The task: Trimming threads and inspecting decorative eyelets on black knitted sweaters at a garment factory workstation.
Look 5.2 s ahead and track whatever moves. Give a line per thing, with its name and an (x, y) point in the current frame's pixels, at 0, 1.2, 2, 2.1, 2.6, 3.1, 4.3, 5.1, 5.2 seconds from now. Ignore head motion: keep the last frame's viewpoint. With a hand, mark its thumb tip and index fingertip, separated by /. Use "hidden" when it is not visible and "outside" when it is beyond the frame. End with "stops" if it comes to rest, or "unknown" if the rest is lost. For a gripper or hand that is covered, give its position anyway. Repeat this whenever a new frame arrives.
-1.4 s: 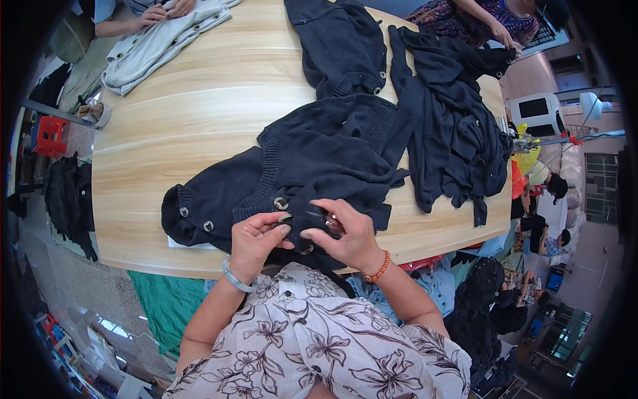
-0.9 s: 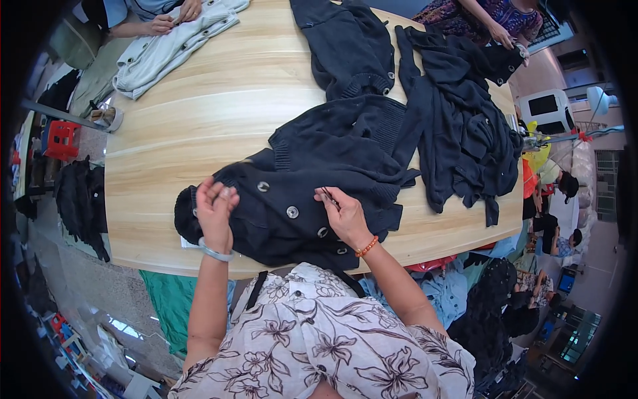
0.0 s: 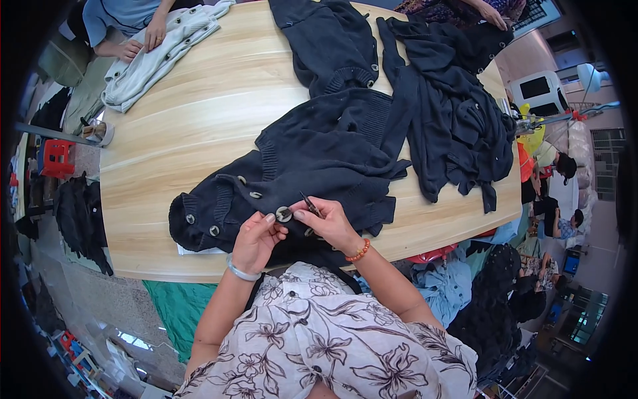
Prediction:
black thread snips: (312, 206) (313, 225) (323, 216) (324, 216) (307, 223) (347, 192) (307, 228) stops
left hand: (271, 215)/(273, 218) (279, 227)/(282, 215) (280, 227)/(284, 213) (280, 225)/(283, 212) (292, 229)/(285, 207) (302, 189)/(291, 187) (284, 236)/(293, 231) (275, 232)/(289, 237) (277, 231)/(290, 236)
right hand: (297, 218)/(290, 206) (294, 228)/(292, 211) (301, 222)/(299, 217) (300, 221)/(299, 217) (289, 224)/(287, 221) (334, 185)/(329, 187) (300, 236)/(283, 218) (303, 231)/(298, 219) (303, 231)/(299, 218)

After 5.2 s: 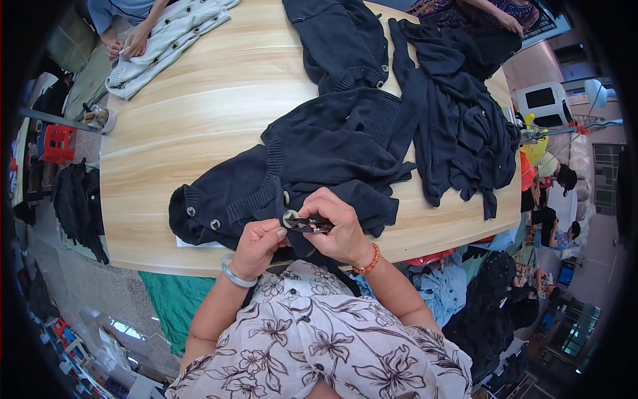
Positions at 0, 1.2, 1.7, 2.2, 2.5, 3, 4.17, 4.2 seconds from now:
black knitted sweater with buttons: (301, 172) (304, 172) (306, 170) (304, 170) (307, 170) (312, 168) (325, 176) (323, 175)
black thread snips: (313, 223) (315, 220) (313, 218) (320, 212) (322, 203) (327, 213) (321, 223) (319, 223)
left hand: (281, 228)/(294, 233) (298, 232)/(300, 222) (296, 227)/(286, 227) (273, 199)/(264, 189) (279, 204)/(287, 206) (278, 201)/(292, 193) (291, 224)/(282, 217) (292, 222)/(283, 214)
right hand: (308, 229)/(305, 216) (298, 224)/(299, 218) (297, 216)/(300, 218) (305, 216)/(304, 198) (309, 203)/(306, 201) (306, 218)/(319, 190) (305, 216)/(306, 211) (304, 214)/(306, 211)

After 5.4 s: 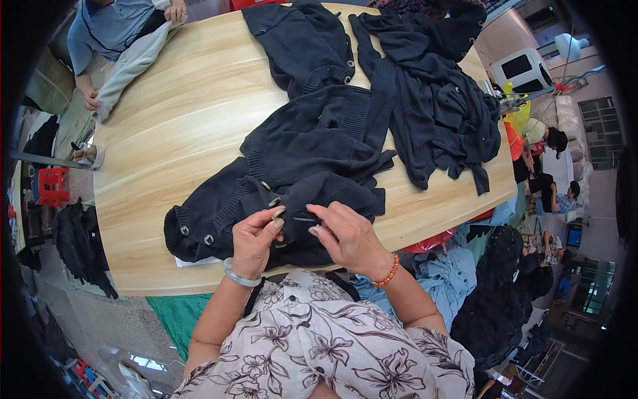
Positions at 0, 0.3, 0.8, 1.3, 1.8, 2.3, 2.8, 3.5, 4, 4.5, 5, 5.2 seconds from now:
black thread snips: (310, 220) (298, 222) (295, 222) (295, 222) (320, 225) (329, 206) (323, 213) (325, 217) (311, 216) (314, 222) (325, 209) (328, 215)
left hand: (280, 223)/(281, 207) (280, 223)/(282, 208) (281, 224)/(284, 207) (280, 222)/(285, 208) (279, 219)/(285, 206) (285, 219)/(291, 211) (283, 216)/(289, 210) (285, 216)/(279, 191) (289, 222)/(280, 193) (289, 222)/(295, 216) (291, 222)/(292, 219) (285, 220)/(286, 217)
right hand: (316, 230)/(312, 208) (304, 232)/(305, 214) (302, 233)/(304, 215) (304, 231)/(305, 214) (304, 228)/(313, 214) (310, 220)/(309, 220) (302, 223)/(311, 196) (308, 217)/(306, 218) (303, 218)/(300, 202) (306, 223)/(309, 222) (313, 215)/(311, 217) (316, 217)/(317, 211)

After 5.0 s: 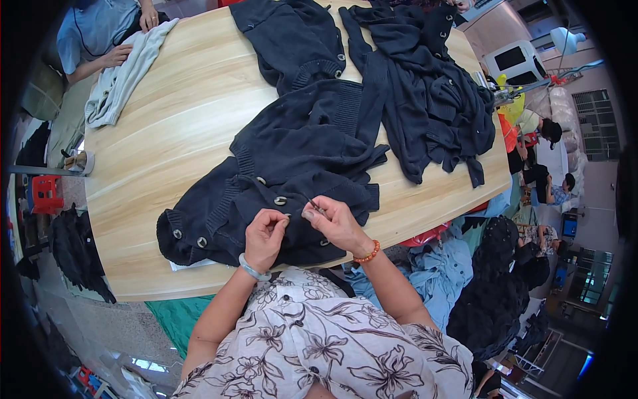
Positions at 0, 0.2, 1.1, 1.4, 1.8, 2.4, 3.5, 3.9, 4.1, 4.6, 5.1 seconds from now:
black thread snips: (318, 207) (321, 214) (290, 227) (292, 228) (291, 229) (299, 232) (314, 217) (316, 195) (318, 192) (317, 201) (324, 216)
left hand: (284, 221)/(285, 219) (278, 220)/(278, 216) (277, 221)/(278, 222) (281, 224)/(282, 224) (274, 219)/(276, 218) (262, 227)/(263, 225) (289, 234)/(284, 220) (300, 242)/(289, 223) (304, 245)/(295, 230) (300, 248)/(295, 238) (263, 209)/(282, 212)
right hand: (305, 214)/(304, 216) (309, 216)/(309, 210) (292, 235)/(303, 229) (295, 237)/(305, 232) (294, 236)/(306, 231) (300, 238)/(312, 233) (298, 222)/(304, 219) (309, 201)/(308, 208) (311, 198)/(310, 208) (306, 208)/(305, 211) (303, 236)/(300, 204)

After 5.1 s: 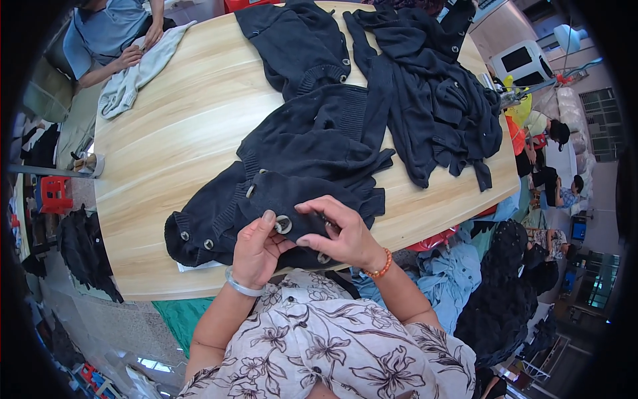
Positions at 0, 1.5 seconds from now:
left hand: (266, 213)/(284, 216) (284, 224)/(294, 214)
right hand: (305, 239)/(302, 208) (305, 219)/(304, 212)

